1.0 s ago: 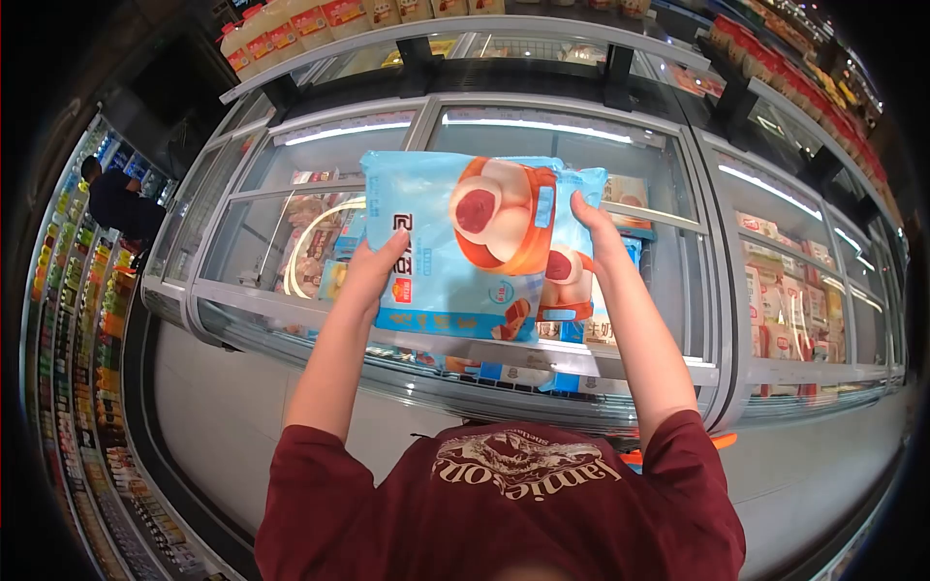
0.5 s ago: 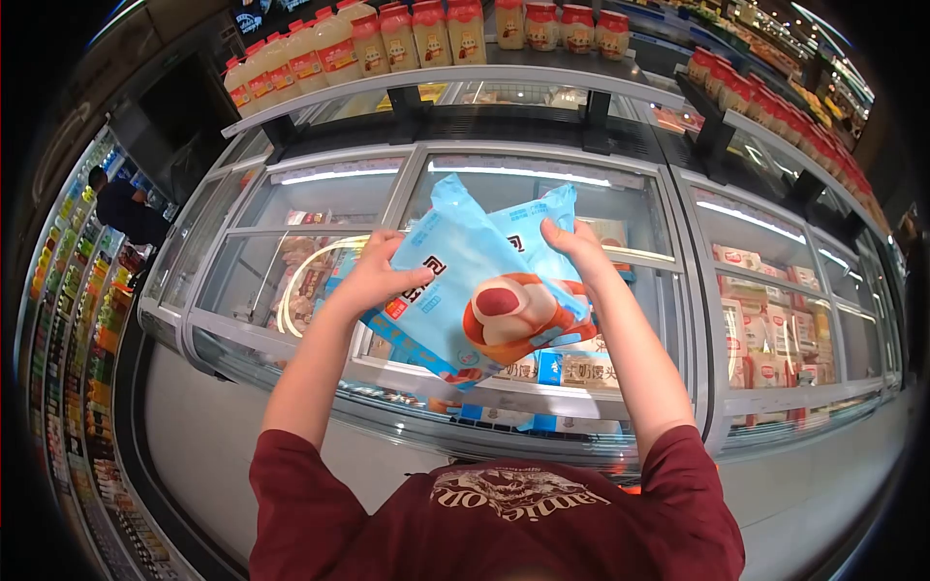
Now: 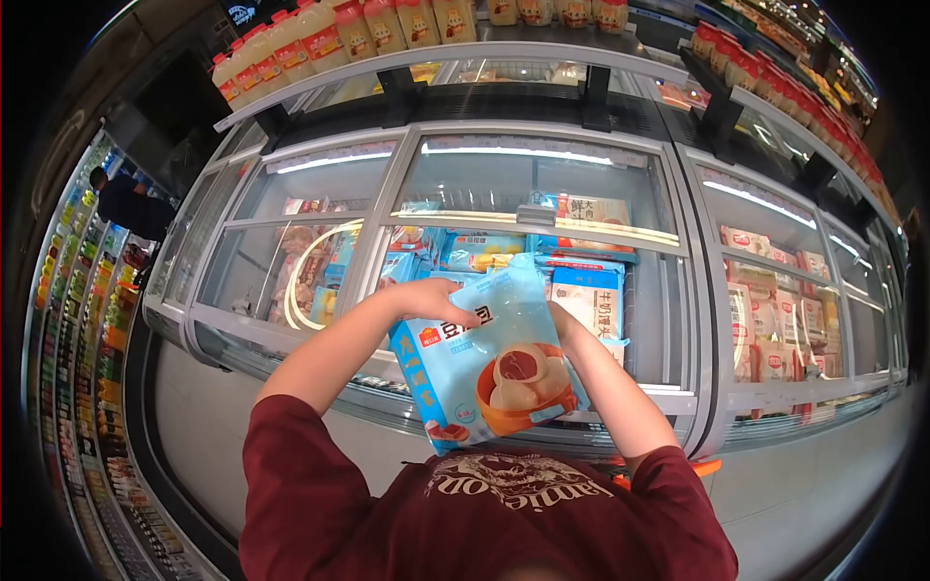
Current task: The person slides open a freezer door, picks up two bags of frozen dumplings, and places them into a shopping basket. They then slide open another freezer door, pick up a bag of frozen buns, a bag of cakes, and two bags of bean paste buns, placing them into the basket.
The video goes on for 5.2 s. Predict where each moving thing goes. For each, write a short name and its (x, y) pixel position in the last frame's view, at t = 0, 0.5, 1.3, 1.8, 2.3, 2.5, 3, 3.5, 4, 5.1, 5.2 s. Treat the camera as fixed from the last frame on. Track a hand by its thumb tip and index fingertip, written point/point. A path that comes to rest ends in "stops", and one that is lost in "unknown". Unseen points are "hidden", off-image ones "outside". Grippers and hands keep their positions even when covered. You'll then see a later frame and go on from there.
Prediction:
light blue bag of bean paste buns: (487, 356) (500, 379) (493, 359) (448, 250) (457, 381) (490, 466) outside (592, 566) (571, 519) (584, 530) (584, 530)
light blue bag of bean paste buns: hidden hidden hidden hidden hidden hidden hidden hidden (556, 525) (574, 533) (574, 533)
left hand: (476, 326)/(471, 318) (497, 349)/(479, 321) (454, 416)/(452, 396) (371, 329)/(366, 289) (384, 415)/(399, 371) (417, 460)/(441, 427) outside/(549, 562) (594, 560)/(580, 551) (588, 507)/(579, 511) (609, 566)/(622, 558) (546, 571)/(559, 564)
right hand: (517, 298)/(506, 300) (542, 331)/(537, 310) (537, 359)/(539, 327) (524, 258)/(517, 209) (502, 446)/(528, 379) (523, 533)/(580, 475) outside (605, 580)/(596, 572) (572, 532)/(566, 530) (574, 567)/(576, 561) (571, 565)/(574, 557)

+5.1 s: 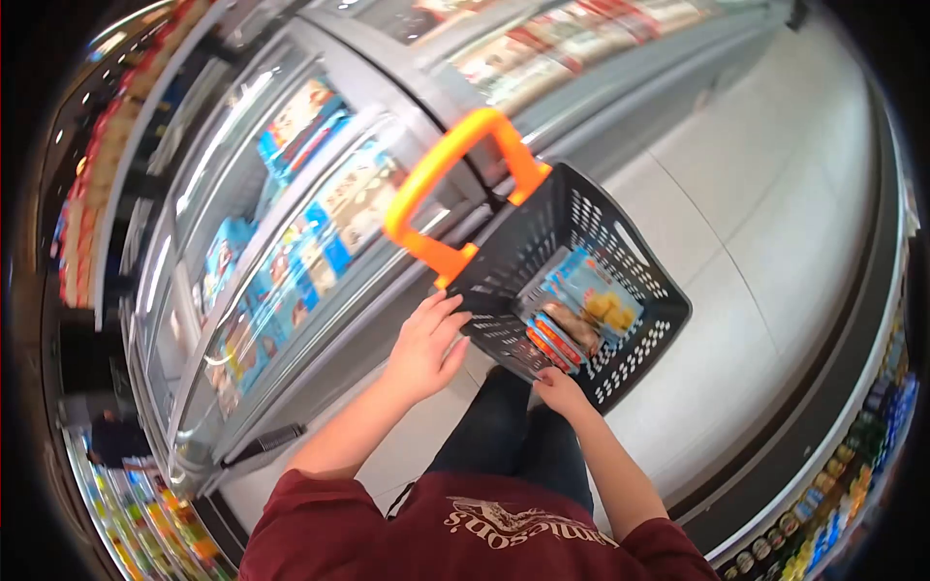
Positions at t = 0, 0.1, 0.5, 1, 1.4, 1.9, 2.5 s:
black shopping basket with orange handle: (570, 290) (570, 290) (561, 297) (534, 300) (527, 293) (545, 298) (532, 339)
sliding glass freezer door: (247, 145) (247, 145) (247, 145) (238, 142) (244, 148) (258, 211) (232, 223)
left hand: (462, 343)/(466, 319) (350, 399)/(347, 378) (226, 420)/(220, 409) (207, 169)/(200, 161) (223, 167)/(217, 169) (240, 228)/(240, 232) (290, 495)/(280, 487)
right hand: (534, 384)/(540, 376) (501, 383)/(506, 372) (417, 208)/(441, 206) (418, 200)/(418, 217) (434, 291)/(440, 296) (445, 304)/(450, 306) (439, 393)/(444, 405)

